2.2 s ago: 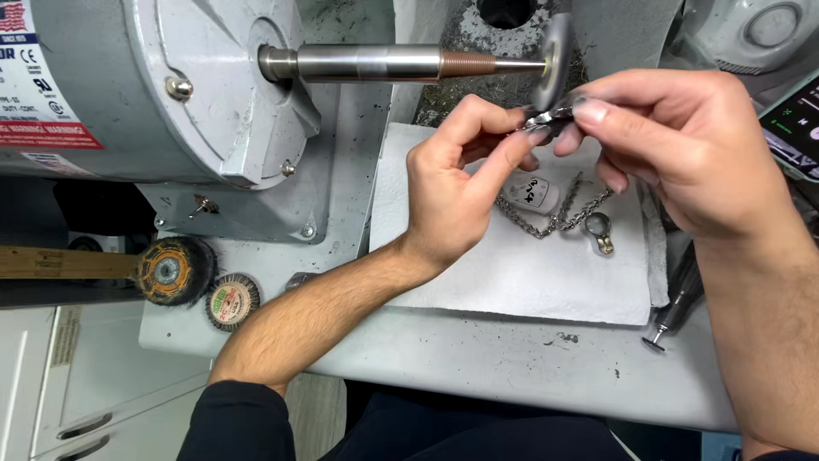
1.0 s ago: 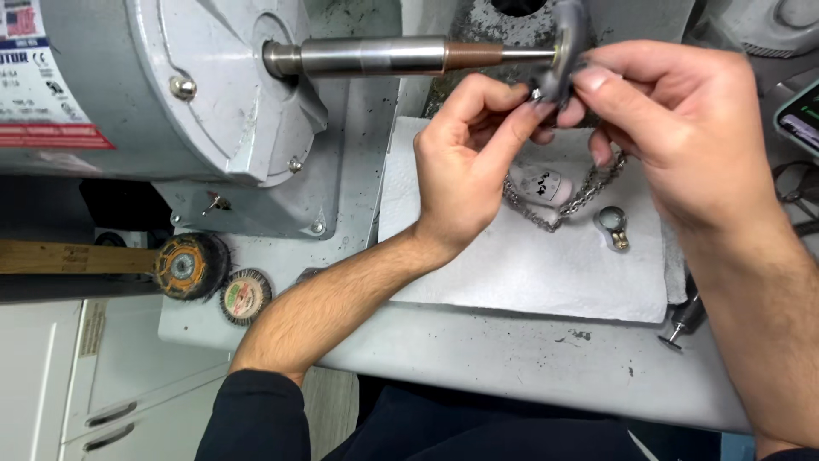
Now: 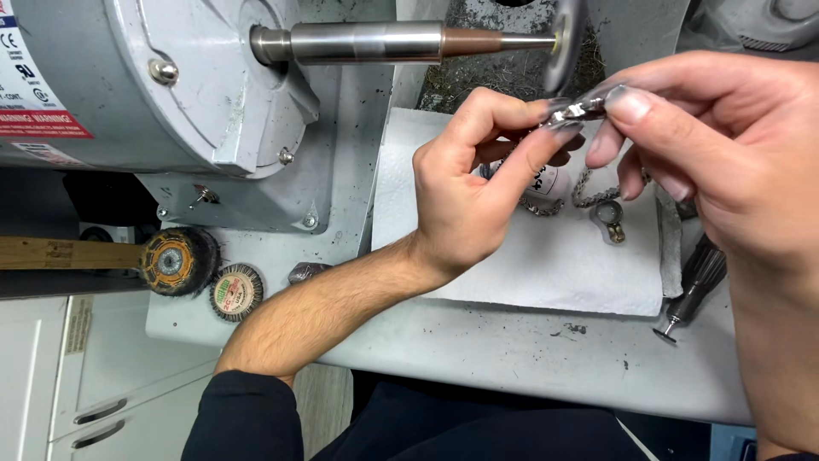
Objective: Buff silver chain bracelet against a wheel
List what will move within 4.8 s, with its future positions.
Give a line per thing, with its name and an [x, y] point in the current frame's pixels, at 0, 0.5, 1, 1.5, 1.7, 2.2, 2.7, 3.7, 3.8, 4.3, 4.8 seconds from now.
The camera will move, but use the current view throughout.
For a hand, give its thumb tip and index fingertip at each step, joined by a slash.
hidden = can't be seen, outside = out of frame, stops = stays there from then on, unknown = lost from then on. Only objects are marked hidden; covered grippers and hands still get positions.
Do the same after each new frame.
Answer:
silver chain bracelet: [578, 110] [565, 75] [566, 75] [574, 91] [592, 118] [567, 103] [566, 77] [560, 88] [566, 113] [586, 133] [566, 109]
left hand: [557, 134]/[546, 123] [539, 100]/[529, 98] [540, 98]/[532, 100] [556, 116]/[541, 118] [563, 144]/[550, 131] [545, 126]/[538, 113] [538, 100]/[533, 101] [538, 111]/[525, 118] [554, 137]/[539, 134] [567, 156]/[547, 146] [546, 130]/[534, 123]
right hand: [622, 91]/[593, 89] [582, 64]/[565, 67] [587, 65]/[566, 69] [608, 80]/[587, 75] [636, 104]/[607, 95] [605, 91]/[576, 107] [585, 65]/[562, 84] [589, 70]/[566, 86] [603, 91]/[580, 111] [608, 129]/[594, 122] [595, 106]/[583, 99]

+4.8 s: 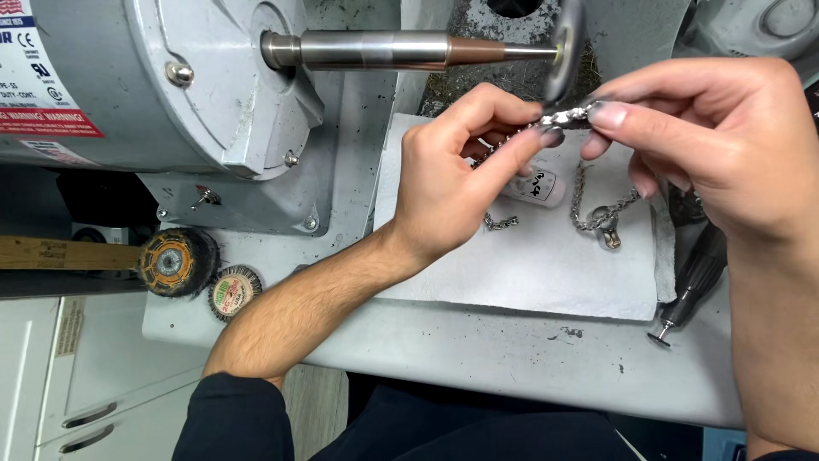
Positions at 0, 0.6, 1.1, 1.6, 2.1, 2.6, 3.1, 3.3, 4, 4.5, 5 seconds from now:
silver chain bracelet: [568, 117] [552, 105] [537, 92] [566, 119] [564, 105] [578, 85] [574, 89] [579, 89] [580, 90] [577, 96] [594, 146]
left hand: [549, 137]/[537, 129] [531, 120]/[523, 108] [526, 106]/[523, 89] [543, 135]/[533, 121] [530, 120]/[524, 108] [533, 104]/[524, 95] [525, 108]/[515, 103] [528, 106]/[517, 102] [530, 108]/[522, 104] [525, 114]/[518, 107] [539, 162]/[528, 138]
right hand: [596, 114]/[584, 107] [581, 114]/[564, 103] [580, 87]/[557, 83] [568, 133]/[577, 100] [555, 115]/[570, 91] [559, 84]/[570, 71] [550, 85]/[565, 75] [549, 82]/[567, 75] [548, 93]/[571, 80] [545, 94]/[570, 92] [564, 155]/[591, 134]

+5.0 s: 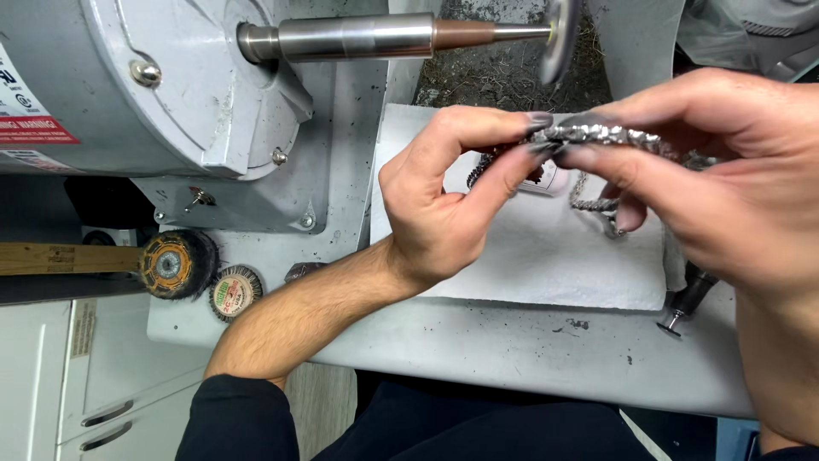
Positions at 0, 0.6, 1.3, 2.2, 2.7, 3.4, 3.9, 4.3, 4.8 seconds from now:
silver chain bracelet: [591, 133] [595, 253] [598, 267] [600, 262] [603, 235] [571, 150] [551, 119] [541, 94] [559, 80]
pale lilac polishing compound bar: [537, 177] [524, 170] [548, 102] [550, 100] [540, 152] [546, 159] stops
left hand: [533, 152]/[520, 127] [582, 244]/[588, 228] [561, 232]/[572, 257] [556, 225]/[570, 251] [580, 219]/[587, 205] [535, 159]/[530, 150] [514, 130]/[508, 119] [509, 115]/[494, 110] [498, 103]/[489, 101]
right hand: [560, 144]/[588, 120] [557, 193]/[547, 159] [532, 140]/[557, 84] [533, 136]/[558, 73] [540, 181]/[552, 136] [567, 174]/[562, 143] [573, 132]/[589, 108] [551, 114]/[557, 76] [537, 93]/[563, 77]

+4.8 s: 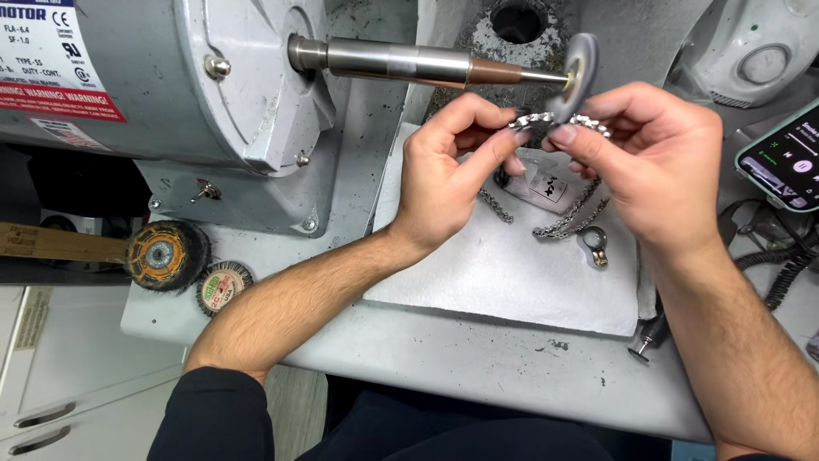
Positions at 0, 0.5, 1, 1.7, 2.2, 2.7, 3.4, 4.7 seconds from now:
silver chain bracelet: [573, 120] [587, 115] [589, 116] [589, 116] [592, 114] [594, 115] [590, 113] [572, 130]
left hand: [520, 133]/[513, 131] [545, 125]/[540, 121] [549, 127]/[545, 127] [557, 129]/[547, 128] [557, 125]/[541, 123] [562, 129]/[546, 126] [546, 122]/[536, 126] [535, 144]/[534, 125]
right hand: [551, 129]/[574, 118] [573, 133]/[589, 101] [571, 111]/[579, 108] [579, 112]/[585, 106] [581, 107]/[586, 103] [583, 111]/[591, 104] [567, 111]/[577, 101] [568, 136]/[571, 128]

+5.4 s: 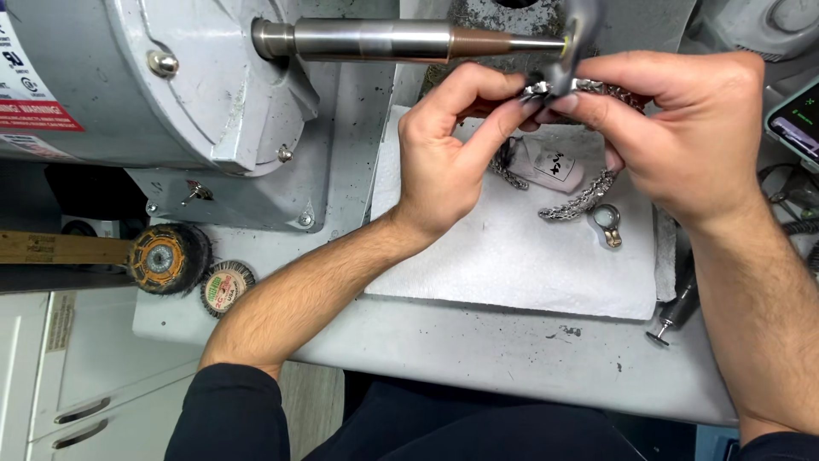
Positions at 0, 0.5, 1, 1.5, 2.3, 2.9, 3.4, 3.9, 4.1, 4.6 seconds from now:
silver chain bracelet: [584, 86] [592, 117] [577, 100] [581, 87] [585, 109] [582, 107] [590, 84] [590, 115] [594, 107] [595, 91]
left hand: [528, 98]/[526, 95] [544, 125]/[543, 109] [533, 117]/[530, 99] [525, 108]/[523, 87] [536, 125]/[537, 108] [539, 125]/[531, 109] [531, 101]/[535, 83] [546, 133]/[540, 113] [547, 124]/[543, 108] [544, 113]/[536, 105]
right hand: [560, 83]/[561, 80] [565, 121]/[580, 103] [564, 106]/[570, 92] [544, 95]/[553, 104] [564, 107]/[567, 100] [565, 108]/[574, 103] [564, 82]/[568, 77] [576, 114]/[582, 100] [567, 117]/[580, 90] [565, 96]/[580, 74]

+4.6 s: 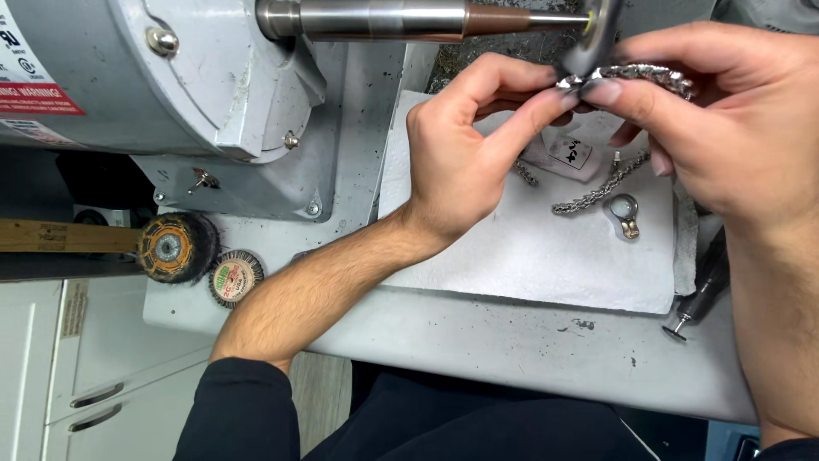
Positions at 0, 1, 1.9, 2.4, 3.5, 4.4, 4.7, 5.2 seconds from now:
silver chain bracelet: [619, 72] [631, 70] [619, 71] [630, 57] [617, 86] [626, 55] stops
right hand: [586, 78]/[602, 53] [609, 72]/[616, 56] [587, 76]/[601, 58] [598, 59]/[609, 39] [597, 92]/[607, 71] [594, 62]/[611, 41] [589, 62]/[607, 44] [588, 57]/[604, 41]

